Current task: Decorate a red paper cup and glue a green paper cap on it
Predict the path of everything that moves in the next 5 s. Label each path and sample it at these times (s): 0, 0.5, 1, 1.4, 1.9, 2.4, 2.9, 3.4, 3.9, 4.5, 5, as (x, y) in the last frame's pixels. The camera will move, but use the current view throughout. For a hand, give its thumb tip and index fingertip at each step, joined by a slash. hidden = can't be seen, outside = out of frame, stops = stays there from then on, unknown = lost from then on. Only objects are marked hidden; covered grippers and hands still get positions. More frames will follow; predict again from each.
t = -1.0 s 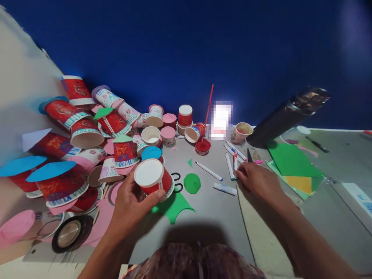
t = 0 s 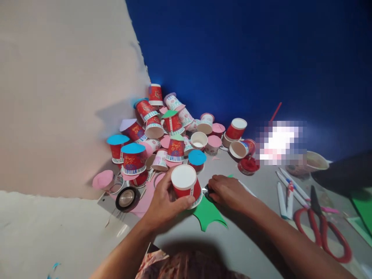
red paper cup with patterned rim: (187, 186) (203, 187) (211, 192) (212, 195) (211, 199) (212, 202) (215, 205) (216, 212) (216, 204) (209, 200) (210, 199)
small black-handled scissors: (208, 190) (253, 201) (254, 204) (257, 206) (262, 213) (265, 218) (276, 224) (274, 228) (280, 226) (283, 235) (288, 239)
left hand: (198, 197)/(189, 171) (210, 199)/(206, 170) (212, 201)/(217, 176) (210, 205)/(220, 179) (211, 211)/(223, 185) (215, 216)/(226, 190) (217, 220)/(229, 196) (224, 242)/(231, 203) (224, 234)/(226, 190) (218, 222)/(217, 184) (220, 218)/(215, 182)
right hand: (215, 194)/(214, 193) (244, 212)/(247, 209) (241, 211)/(250, 215) (239, 218)/(256, 222) (241, 221)/(258, 226) (239, 225)/(258, 231) (242, 229)/(263, 237) (244, 229)/(264, 239) (262, 230)/(275, 234) (272, 247)/(286, 255) (276, 253)/(287, 260)

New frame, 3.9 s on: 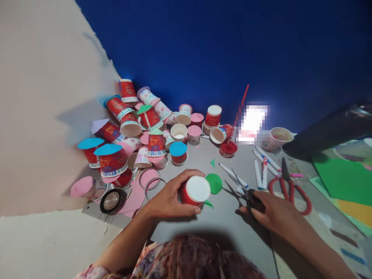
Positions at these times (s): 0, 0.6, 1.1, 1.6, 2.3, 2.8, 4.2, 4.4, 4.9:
red paper cup with patterned rim: (195, 191) (189, 188) (190, 187) (192, 186) (204, 194) (205, 203) (207, 207) stops
white glue tube: (244, 191) (244, 191) (244, 191) (249, 186) (233, 185) (224, 193) (232, 217) stops
small black-handled scissors: (246, 198) (248, 205) (251, 207) (237, 194) stops
left hand: (202, 216)/(203, 176) (198, 207)/(196, 172) (198, 202)/(194, 170) (202, 201)/(197, 171) (205, 204)/(211, 180) (209, 222)/(217, 191) (215, 226)/(220, 192) (213, 223)/(219, 191) (211, 222)/(219, 191)
right hand: (243, 205)/(253, 207) (252, 218)/(263, 222) (255, 223)/(264, 226) (257, 194)/(257, 192) (235, 192)/(231, 187) (227, 198)/(222, 189) (236, 215)/(229, 215) (238, 217)/(231, 212) (234, 212)/(225, 212)

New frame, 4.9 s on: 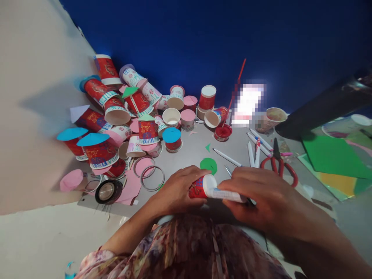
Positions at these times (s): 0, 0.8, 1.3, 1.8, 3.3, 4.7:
red paper cup with patterned rim: (202, 187) (202, 180) (181, 175) (189, 169) (201, 172) (203, 172)
white glue tube: (229, 195) (236, 190) (236, 165) hidden hidden hidden
left hand: (206, 202)/(213, 174) (206, 193)/(210, 166) (191, 184)/(187, 161) (189, 161)/(190, 158) (212, 181)/(203, 156) (194, 159)/(193, 153)
right hand: (228, 192)/(219, 192) (234, 191)/(228, 188) (240, 168)/(236, 162) (217, 175)/(216, 159) (218, 167)/(211, 157) (218, 161)/(214, 151)

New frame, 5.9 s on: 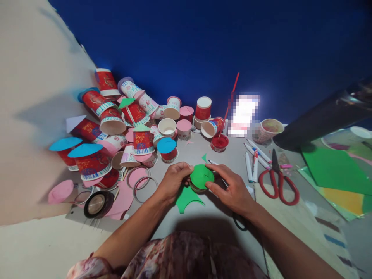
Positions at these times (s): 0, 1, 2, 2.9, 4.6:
red paper cup with patterned rim: (199, 186) (202, 184) (199, 181) (205, 181) (211, 168)
green paper cap: (202, 177) (203, 176) (197, 170) (193, 161) (203, 150)
left hand: (197, 168)/(191, 175) (191, 174)/(197, 164) (204, 182)/(190, 152) (190, 160)/(200, 153) (207, 182)/(206, 162)
right hand: (207, 181)/(204, 167) (217, 173)/(208, 165) (223, 170)/(214, 162) (218, 177)/(207, 173) (222, 173)/(213, 165)

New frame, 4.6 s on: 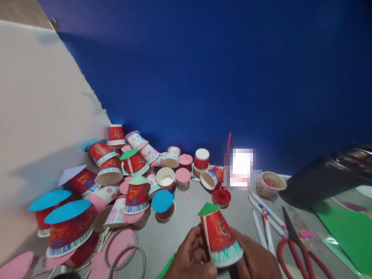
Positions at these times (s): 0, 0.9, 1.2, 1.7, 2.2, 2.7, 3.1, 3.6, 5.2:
red paper cup with patterned rim: (220, 237) (217, 234) (215, 247) (210, 262) (211, 263) (213, 265) (213, 266) (214, 268) (214, 254)
green paper cap: (208, 208) (207, 205) (202, 215) (199, 228) (202, 226) (206, 228) (207, 229) (205, 229) (195, 229)
left hand: (217, 269)/(213, 227) (215, 260)/(216, 267) (184, 220)/(187, 208) (192, 229)/(203, 222) (198, 230)/(202, 220) (201, 230)/(204, 223) (200, 232)/(204, 222) (201, 234)/(205, 226) (192, 224)/(198, 216)
right hand: (234, 246)/(222, 231) (235, 243)/(236, 261) (234, 254)/(240, 275) (229, 264)/outside (231, 261)/outside (232, 260)/outside (234, 262)/outside (233, 261)/outside (234, 246)/outside

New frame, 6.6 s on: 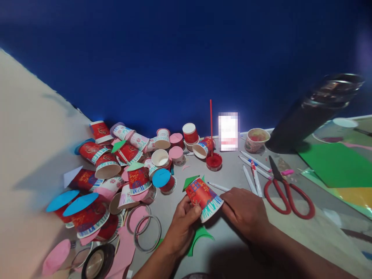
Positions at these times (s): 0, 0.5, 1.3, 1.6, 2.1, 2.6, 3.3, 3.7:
red paper cup with patterned rim: (204, 200) (200, 204) (202, 203) (202, 204) (203, 201) (201, 201) (198, 197) (198, 196)
green paper cap: (190, 181) (198, 191) (200, 193) (200, 193) (200, 191) (198, 192) (194, 186) (197, 187)
left hand: (200, 207)/(205, 196) (203, 207)/(190, 182) (201, 201)/(196, 183) (201, 200)/(197, 183) (200, 199)/(197, 182) (198, 200)/(192, 179) (196, 201)/(181, 173) (199, 196)/(191, 177)
right hand: (223, 196)/(222, 205) (220, 194)/(216, 192) (212, 194)/(203, 182) (209, 194)/(201, 182) (206, 197)/(200, 183) (210, 195)/(204, 181) (220, 187)/(215, 180) (214, 191)/(201, 177)

